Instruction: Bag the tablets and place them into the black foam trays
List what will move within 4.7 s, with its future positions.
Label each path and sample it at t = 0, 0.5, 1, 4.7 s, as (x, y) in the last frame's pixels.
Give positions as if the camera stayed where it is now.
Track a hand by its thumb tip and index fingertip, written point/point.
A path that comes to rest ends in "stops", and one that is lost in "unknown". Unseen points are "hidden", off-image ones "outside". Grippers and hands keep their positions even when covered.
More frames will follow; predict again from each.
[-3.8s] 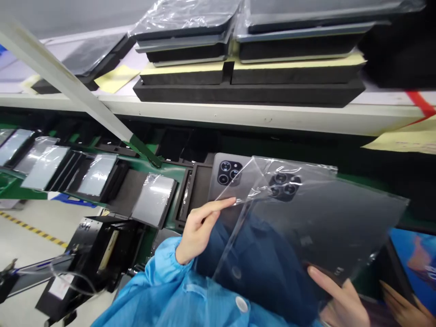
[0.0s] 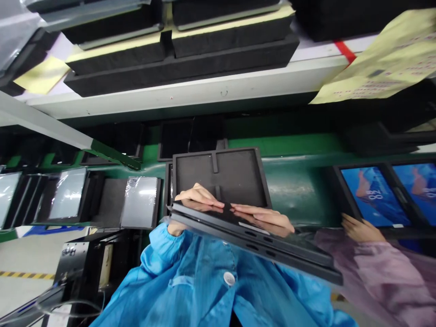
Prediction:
tablet with fox wallpaper: (249, 227) (249, 224) (242, 225) (211, 228)
tablet with red and green wallpaper: (251, 243) (251, 239) (242, 238) (216, 253)
left hand: (202, 209)/(212, 204) (206, 205)/(212, 204) (204, 213)/(209, 207) (205, 243)/(208, 235)

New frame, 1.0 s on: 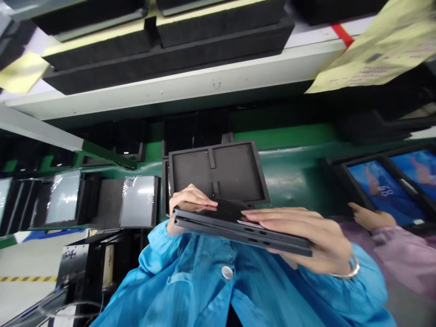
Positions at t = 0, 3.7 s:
tablet with fox wallpaper: (240, 223) (209, 226)
tablet with red and green wallpaper: (240, 235) (215, 251)
left hand: (201, 212)/(206, 206) (203, 242)/(206, 233)
right hand: (265, 242)/(265, 225) (246, 235)/(225, 218)

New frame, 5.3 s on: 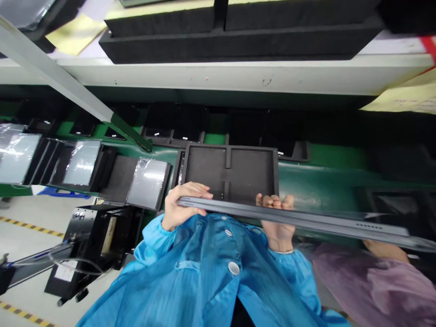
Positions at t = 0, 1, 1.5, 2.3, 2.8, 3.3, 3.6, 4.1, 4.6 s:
black foam tray: (230, 174) (230, 174) (230, 174) (230, 174) (230, 174) (230, 174) (230, 174) (234, 169) (251, 182)
tablet with fox wallpaper: (272, 211) (279, 230) (229, 184) (230, 184) (228, 181) (197, 176) (206, 172) (204, 171) (213, 180)
tablet with red and green wallpaper: (272, 220) (269, 257) (289, 160) (297, 179) (296, 180) (248, 183) (246, 177) (243, 175) (262, 185)
left hand: (207, 216)/(200, 198) (211, 196)/(203, 176) (216, 178)/(210, 169) (215, 178)/(208, 164) (218, 176)/(206, 160) (194, 166)/(189, 161) (189, 154)/(186, 150) (208, 183)/(203, 171) (203, 175)/(192, 167)

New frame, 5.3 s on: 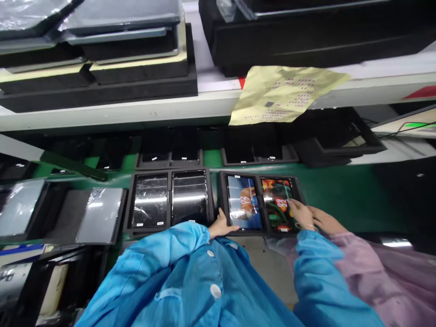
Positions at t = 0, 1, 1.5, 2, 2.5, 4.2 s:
black foam tray: (261, 203) (321, 206) stops
tablet with fox wallpaper: (243, 202) (311, 203) stops
tablet with red and green wallpaper: (281, 203) (344, 198) (344, 198) (344, 198) (344, 198) hidden
black foam tray with two dark tablets: (259, 145) (214, 158) (171, 197) (170, 201) (170, 201) hidden
black foam tray: (170, 149) (170, 149) (170, 149) (189, 159) (189, 159) (74, 195)
tablet with purple wallpaper: (155, 145) (155, 145) (155, 145) (164, 152) (154, 149) (84, 201)
gray tablet in clear film: (185, 144) (185, 144) (185, 144) (192, 148) (195, 145) (180, 200)
left hand: (240, 228)/(222, 208) (192, 156)/(193, 158) (123, 198)/(125, 194) (156, 149)/(154, 150) (135, 151)/(134, 154) (106, 200)/(113, 187)
right hand: (284, 197)/(287, 196) (190, 175)/(191, 166) (203, 174)/(207, 167) unknown

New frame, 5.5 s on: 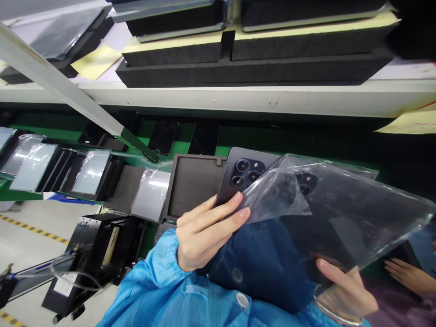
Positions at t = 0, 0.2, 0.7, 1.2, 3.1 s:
tablet with purple wallpaper: (262, 223) (245, 206) (223, 190) (230, 184) (275, 249)
gray tablet in clear film: (334, 236) (311, 231) (297, 235) (303, 232) (273, 267)
left hand: (229, 221)/(249, 211) (231, 221)/(229, 197) (231, 199)/(229, 194) (258, 223)/(268, 230) (225, 220)/(235, 218)
right hand: (314, 252)/(312, 251) (302, 248)/(306, 242) (291, 249)/(312, 239) (296, 253)/(319, 242) (288, 243)/(283, 233)

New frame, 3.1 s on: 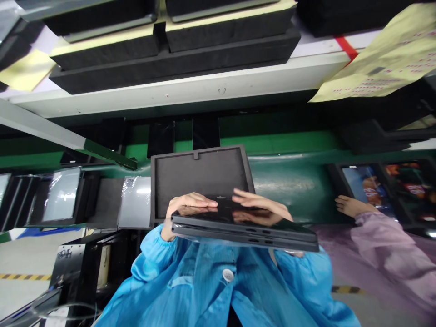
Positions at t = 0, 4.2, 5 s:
tablet with purple wallpaper: (242, 223) (259, 214) (244, 224)
gray tablet in clear film: (242, 238) (262, 226) (248, 244)
left hand: (195, 209)/(207, 204) (194, 218)/(193, 205) (181, 257)/(192, 228)

